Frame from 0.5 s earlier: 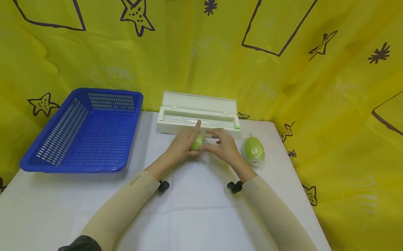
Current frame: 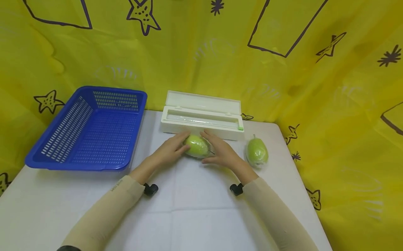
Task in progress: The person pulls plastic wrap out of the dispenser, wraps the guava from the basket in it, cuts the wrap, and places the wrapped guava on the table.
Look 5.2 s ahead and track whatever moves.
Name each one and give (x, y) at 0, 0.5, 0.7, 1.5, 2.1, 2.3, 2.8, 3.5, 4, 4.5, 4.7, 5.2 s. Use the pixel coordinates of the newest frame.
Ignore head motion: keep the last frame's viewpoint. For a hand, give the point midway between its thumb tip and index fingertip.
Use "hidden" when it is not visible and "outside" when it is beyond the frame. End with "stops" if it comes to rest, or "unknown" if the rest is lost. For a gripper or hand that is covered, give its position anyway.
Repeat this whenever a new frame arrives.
plastic-wrapped green guava: (196, 146) (196, 145) (195, 145) (196, 144) (198, 144) (198, 144) (199, 143) (197, 147) (197, 150) (199, 154) (199, 158) (199, 159)
left hand: (193, 138) (190, 140) (189, 141) (186, 131) (193, 132) (191, 131) (197, 137) (194, 139) (197, 144) (197, 154) (194, 156) (196, 160)

